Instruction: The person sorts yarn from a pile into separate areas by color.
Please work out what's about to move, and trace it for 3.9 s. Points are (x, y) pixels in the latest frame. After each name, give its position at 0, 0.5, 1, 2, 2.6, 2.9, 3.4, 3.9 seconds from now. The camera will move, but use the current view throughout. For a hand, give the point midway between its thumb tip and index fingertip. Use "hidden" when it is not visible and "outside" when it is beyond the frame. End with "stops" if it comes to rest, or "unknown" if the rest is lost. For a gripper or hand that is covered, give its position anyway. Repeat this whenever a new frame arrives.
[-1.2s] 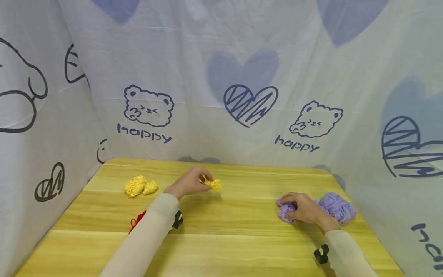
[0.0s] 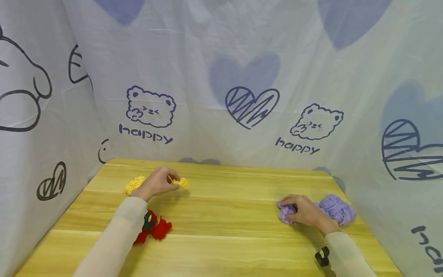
small yellow yarn bundle: (183, 183) (176, 184) (173, 183) (171, 178) (168, 187) stops
left hand: (182, 182) (176, 183) (172, 181) (170, 177) (167, 185) stops

